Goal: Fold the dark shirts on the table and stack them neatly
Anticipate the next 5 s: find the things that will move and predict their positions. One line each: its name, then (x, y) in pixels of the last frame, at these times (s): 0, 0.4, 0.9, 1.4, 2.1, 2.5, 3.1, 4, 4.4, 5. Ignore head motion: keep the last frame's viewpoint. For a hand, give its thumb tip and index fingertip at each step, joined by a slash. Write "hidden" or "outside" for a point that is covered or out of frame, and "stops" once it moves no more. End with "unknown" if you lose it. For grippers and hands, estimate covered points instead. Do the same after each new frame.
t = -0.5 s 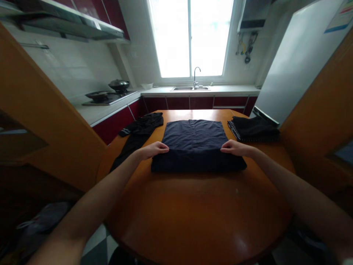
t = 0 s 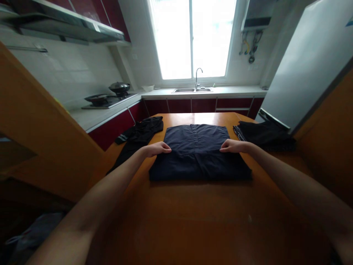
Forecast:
navy blue shirt: (197, 152) (197, 149) (198, 149) (198, 151) (198, 154) (196, 186) (197, 187) (196, 180) stops
left hand: (173, 152)/(171, 155) (174, 148)/(171, 151) (190, 152)/(192, 145) (183, 173)/(186, 160) (149, 183)/(165, 177) (128, 244)/(148, 229) (161, 180)/(159, 181) (161, 176)/(159, 177) (185, 190)/(190, 176) (197, 201)/(194, 181)
right hand: (218, 153)/(226, 154) (214, 149)/(222, 149) (206, 147)/(205, 143) (218, 162)/(217, 153) (250, 175)/(234, 168) (266, 226)/(246, 214) (219, 176)/(224, 178) (223, 172)/(225, 174) (213, 181)/(206, 168) (224, 184)/(226, 169)

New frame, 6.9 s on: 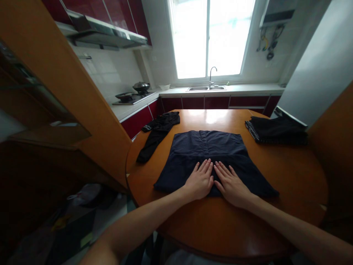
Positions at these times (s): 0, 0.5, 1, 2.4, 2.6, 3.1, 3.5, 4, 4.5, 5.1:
left hand: (213, 177)/(213, 164) (190, 158)/(188, 153) (182, 155)/(179, 157) (181, 181)/(180, 167) (171, 182)/(170, 168) (196, 158)/(195, 149) (180, 147)/(178, 141) (180, 137)/(177, 134) (181, 135)/(177, 132) (167, 139)/(168, 137)
right hand: (215, 181)/(211, 166) (235, 160)/(233, 153) (232, 154)/(236, 157) (247, 183)/(245, 167) (256, 183)/(256, 167) (219, 163)/(215, 151) (234, 151)/(231, 144) (230, 134)/(231, 133) (226, 134)/(230, 133) (247, 135)/(245, 136)

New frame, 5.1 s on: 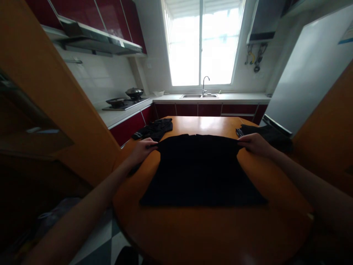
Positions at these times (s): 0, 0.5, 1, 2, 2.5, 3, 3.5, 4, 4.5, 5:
navy blue shirt: (201, 171) (201, 183) (200, 182) (202, 182) (202, 181) (200, 181) (200, 182) (203, 182) stops
left hand: (158, 148)/(159, 146) (150, 185)/(155, 186) (161, 192)/(178, 184) (193, 207)/(197, 198) (198, 202)/(205, 190) (192, 201)/(200, 197) (194, 200)/(200, 200) (206, 177)/(207, 165) (171, 172)/(167, 162) (181, 214)/(192, 201)
right hand: (238, 144)/(236, 144) (251, 185)/(243, 185) (230, 193)/(219, 188) (207, 206)/(203, 201) (226, 192)/(218, 186) (240, 195)/(235, 194) (245, 195)/(244, 199) (203, 166)/(203, 158) (230, 168)/(234, 159) (221, 208)/(212, 193)

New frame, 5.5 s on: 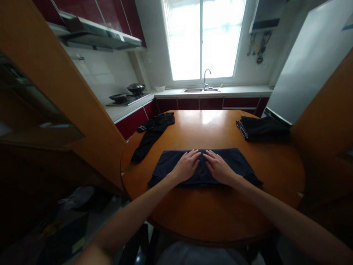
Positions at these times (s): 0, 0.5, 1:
left hand: (199, 163)/(202, 156) (205, 178)/(206, 169) (196, 184)/(199, 185)
right hand: (208, 164)/(203, 156) (206, 168)/(205, 166) (212, 185)/(210, 186)

